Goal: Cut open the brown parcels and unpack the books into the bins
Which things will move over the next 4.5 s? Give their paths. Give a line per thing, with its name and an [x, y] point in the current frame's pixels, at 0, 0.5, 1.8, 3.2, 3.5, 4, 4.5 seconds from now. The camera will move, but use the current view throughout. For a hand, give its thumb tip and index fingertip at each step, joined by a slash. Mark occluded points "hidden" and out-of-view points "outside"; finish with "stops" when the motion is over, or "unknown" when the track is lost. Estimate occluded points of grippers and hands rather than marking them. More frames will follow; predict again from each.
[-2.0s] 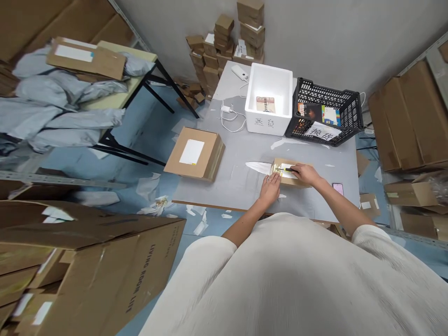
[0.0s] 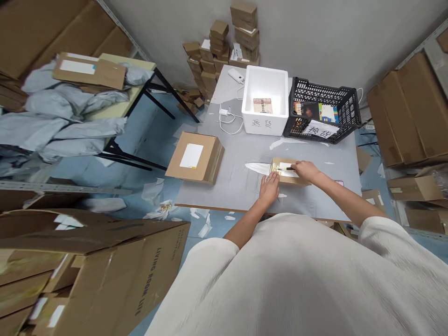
black and yellow utility knife: [290, 168] [287, 168] [298, 169] [324, 174] [322, 173] [318, 175] [319, 180]
left hand: [276, 186]/[281, 174] [278, 184]/[281, 174] [279, 184]/[280, 173] [294, 183]/[294, 172] stops
right hand: [294, 169]/[292, 169] [293, 170]/[291, 170] [305, 172]/[302, 171] [327, 177]/[324, 177] [324, 175]/[322, 175] [319, 178]/[320, 182] [319, 180]/[319, 184]

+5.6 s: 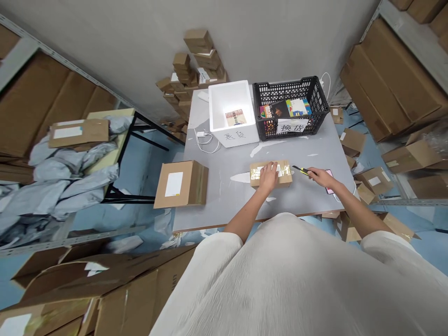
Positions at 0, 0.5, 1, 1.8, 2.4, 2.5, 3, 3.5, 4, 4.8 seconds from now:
small taped brown parcel: [270, 173] [270, 173] [271, 173] [271, 174] [272, 174] [270, 175] [268, 173] [263, 177] stops
black and yellow utility knife: [305, 172] [301, 174] [301, 175] [286, 161] [285, 169] [283, 174] [293, 167] [289, 175] [296, 175] [291, 172]
left hand: [276, 173]/[277, 163] [276, 172]/[277, 159] [277, 171]/[277, 161] [272, 183]/[269, 173] [266, 178]/[267, 173] [267, 176]/[267, 170] [280, 183]/[276, 165] [271, 188]/[276, 175] stops
right hand: [307, 173]/[304, 174] [303, 177]/[298, 172] [302, 178]/[298, 172] [286, 166]/[285, 162] [283, 173]/[283, 170] [283, 177]/[284, 174] [291, 169]/[293, 169] [284, 174]/[288, 176] [294, 175]/[298, 179] [293, 172]/[292, 174]

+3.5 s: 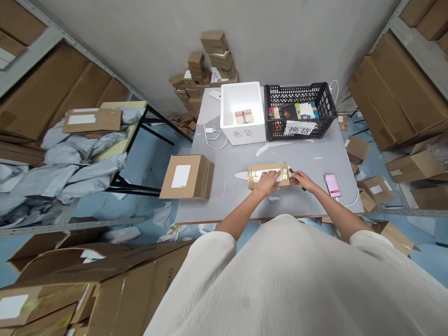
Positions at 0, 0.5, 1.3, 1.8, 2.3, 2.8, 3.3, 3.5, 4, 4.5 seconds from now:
small taped brown parcel: [268, 175] [269, 177] [268, 177] [268, 177] [269, 176] [268, 176] [268, 176] [269, 176] [270, 177] [279, 179]
black and yellow utility knife: [294, 175] [301, 175] [296, 173] [306, 176] [299, 178] [297, 179] [301, 173] [302, 169] [293, 173] [303, 169]
left hand: [275, 187]/[281, 174] [276, 187]/[281, 178] [275, 189]/[281, 178] [276, 177]/[278, 166] [276, 175]/[278, 165] [277, 175]/[279, 163] [277, 175]/[278, 164] [276, 178]/[276, 167] [261, 191]/[253, 174] [268, 183]/[262, 170]
right hand: [289, 174]/[293, 176] [299, 176]/[303, 180] [298, 173]/[297, 175] [305, 177]/[306, 179] [300, 182]/[296, 176] [297, 181]/[294, 175] [304, 177]/[302, 169] [302, 174]/[301, 167] [290, 177]/[291, 175] [299, 171]/[300, 169]

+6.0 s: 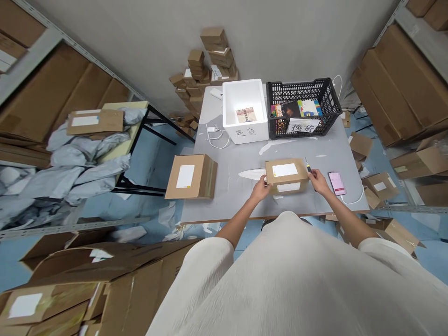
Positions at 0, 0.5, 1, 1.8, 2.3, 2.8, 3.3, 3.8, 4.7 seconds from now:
small taped brown parcel: [286, 175] [287, 174] [285, 167] stops
black and yellow utility knife: [310, 170] [312, 166] [300, 163] [281, 163] [282, 162] [299, 163] [310, 162] [321, 160] [319, 162]
left hand: [271, 184]/[267, 175] [268, 175]/[266, 168] [275, 181]/[278, 169] [275, 182]/[278, 169] [274, 181]/[277, 169] [276, 177]/[277, 167] [273, 176]/[276, 168] [272, 177]/[276, 168] [291, 176]/[293, 166]
right hand: [308, 173]/[309, 173] [309, 163]/[310, 164] [300, 165]/[299, 166] [280, 165]/[280, 165] [283, 164]/[284, 164] [301, 163]/[302, 165] [311, 163]/[309, 164] [321, 163]/[320, 163] [317, 165]/[318, 167]

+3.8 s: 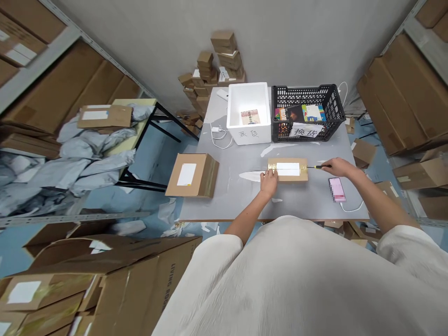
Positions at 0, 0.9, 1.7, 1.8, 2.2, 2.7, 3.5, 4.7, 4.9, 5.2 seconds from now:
black and yellow utility knife: [323, 166] [320, 168] [318, 173] [318, 174] [324, 174] [315, 175] [315, 175] [297, 160] [303, 163] [309, 166]
left hand: [272, 181]/[277, 171] [291, 180]/[294, 171] [290, 181]/[293, 172] [290, 181]/[293, 172] [293, 179]/[294, 166] [291, 169]/[295, 160] [293, 168]/[294, 160] [280, 182]/[282, 175] [283, 180]/[282, 171] [295, 175]/[290, 164]
right hand: [322, 168]/[321, 169] [318, 171]/[319, 172] [314, 177]/[318, 178] [315, 179]/[319, 180] [321, 175]/[325, 178] [316, 178]/[312, 173] [314, 177]/[312, 172] [298, 164]/[298, 161] [302, 166]/[304, 163] [307, 169]/[309, 168]

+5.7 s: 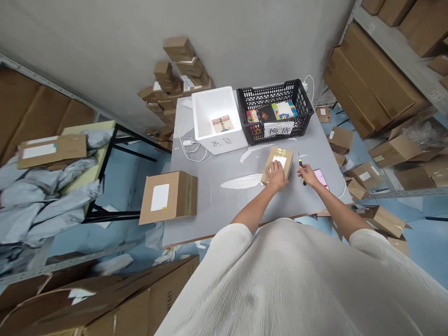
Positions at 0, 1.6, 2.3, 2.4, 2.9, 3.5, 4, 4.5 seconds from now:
small taped brown parcel: [277, 166] [265, 179] stops
black and yellow utility knife: [302, 170] [291, 173] [294, 178] [297, 182] [299, 182] [296, 180] stops
left hand: [286, 181]/[282, 162] [273, 192]/[275, 180] [274, 192]/[276, 179] [273, 192]/[276, 179] [276, 187]/[276, 174] [271, 177]/[275, 166] stops
right hand: [297, 166]/[299, 168] [294, 173]/[292, 174] [293, 181]/[296, 183] [294, 184]/[297, 186] [294, 182]/[298, 184] [298, 183]/[295, 177] stops

